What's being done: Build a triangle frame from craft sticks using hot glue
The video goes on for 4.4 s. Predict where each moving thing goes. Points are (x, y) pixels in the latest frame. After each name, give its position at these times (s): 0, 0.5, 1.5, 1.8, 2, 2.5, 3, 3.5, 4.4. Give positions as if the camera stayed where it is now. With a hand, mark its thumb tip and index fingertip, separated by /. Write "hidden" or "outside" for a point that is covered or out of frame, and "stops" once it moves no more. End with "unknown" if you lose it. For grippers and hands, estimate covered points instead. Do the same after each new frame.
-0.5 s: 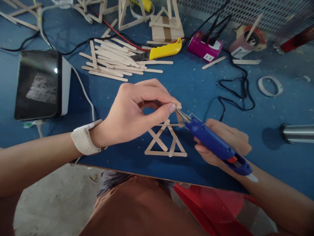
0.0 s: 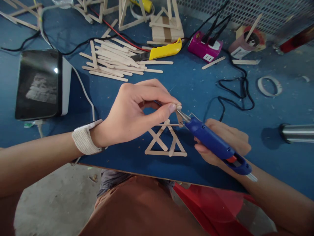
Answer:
blue hot glue gun: (214, 143) (216, 144) (219, 143) (219, 143) (218, 142) (215, 141) (214, 142) (214, 142) (220, 141)
left hand: (179, 106)/(182, 109) (175, 106)/(182, 107) (176, 106)/(181, 107) (178, 107)/(184, 109) (177, 105)/(183, 108) (177, 106)/(182, 110) (178, 108)/(182, 110) (180, 110)/(181, 110) (189, 120)/(181, 110)

